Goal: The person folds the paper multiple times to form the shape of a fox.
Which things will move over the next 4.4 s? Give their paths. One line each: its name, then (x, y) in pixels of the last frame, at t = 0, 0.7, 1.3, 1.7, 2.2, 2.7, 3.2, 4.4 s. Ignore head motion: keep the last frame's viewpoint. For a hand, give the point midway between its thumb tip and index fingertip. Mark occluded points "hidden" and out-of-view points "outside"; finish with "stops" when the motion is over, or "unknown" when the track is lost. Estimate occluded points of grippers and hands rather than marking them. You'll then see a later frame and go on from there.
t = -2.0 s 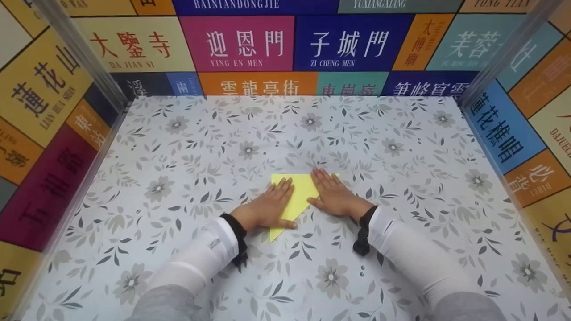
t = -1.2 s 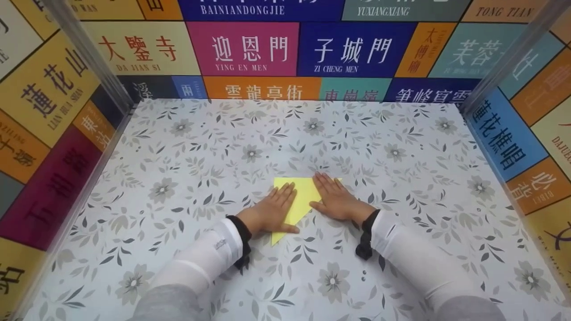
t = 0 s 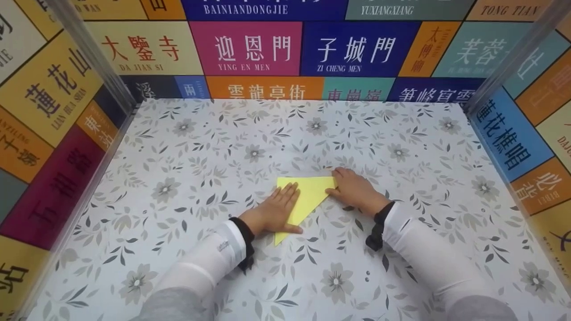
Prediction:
yellow origami paper: (300, 200) (301, 199) (302, 199) (300, 198) (302, 197) (305, 188) (300, 177) (323, 212)
right hand: (335, 177) (341, 178) (341, 168) (340, 158) (340, 155) (343, 150) (334, 185) (358, 198)

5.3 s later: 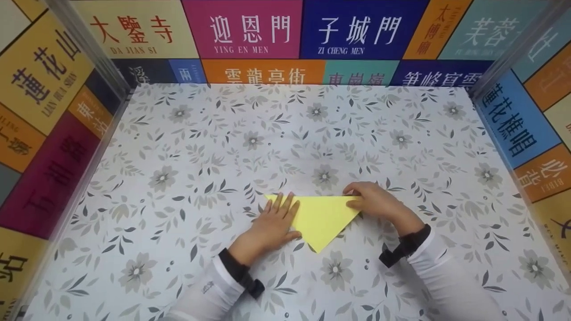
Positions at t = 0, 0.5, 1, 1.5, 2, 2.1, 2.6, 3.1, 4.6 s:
right hand: (352, 195) (347, 187) (330, 216) (327, 224) unknown

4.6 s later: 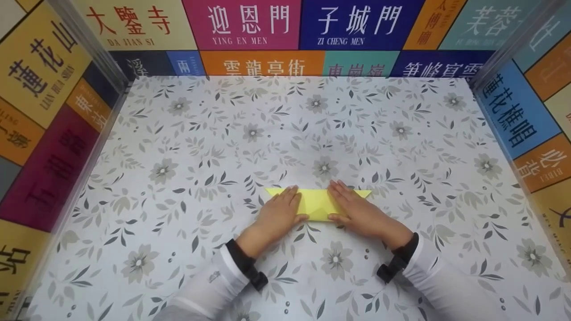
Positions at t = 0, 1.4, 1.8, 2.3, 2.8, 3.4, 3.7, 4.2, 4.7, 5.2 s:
left hand: (309, 201) (309, 196) (310, 189) stops

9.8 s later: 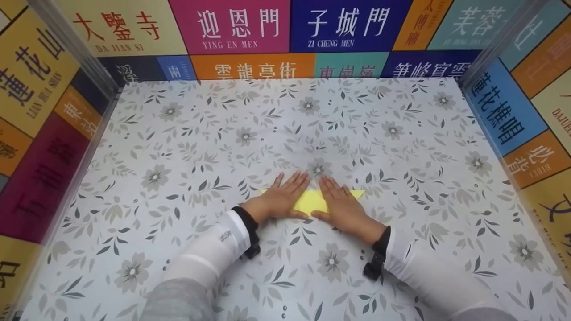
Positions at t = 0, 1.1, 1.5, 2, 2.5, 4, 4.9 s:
left hand: (314, 193) (314, 193) (314, 193) (314, 193) (312, 194) (324, 214) unknown
right hand: (322, 192) (328, 191) (331, 190) (339, 191) (342, 191) unknown

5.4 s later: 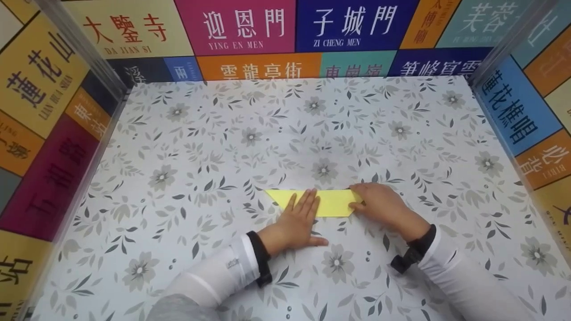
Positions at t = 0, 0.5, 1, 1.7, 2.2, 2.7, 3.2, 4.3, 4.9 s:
right hand: (355, 193) (358, 189) (359, 191) (352, 195) (340, 203) (334, 213) (331, 221) (327, 225) (335, 201)

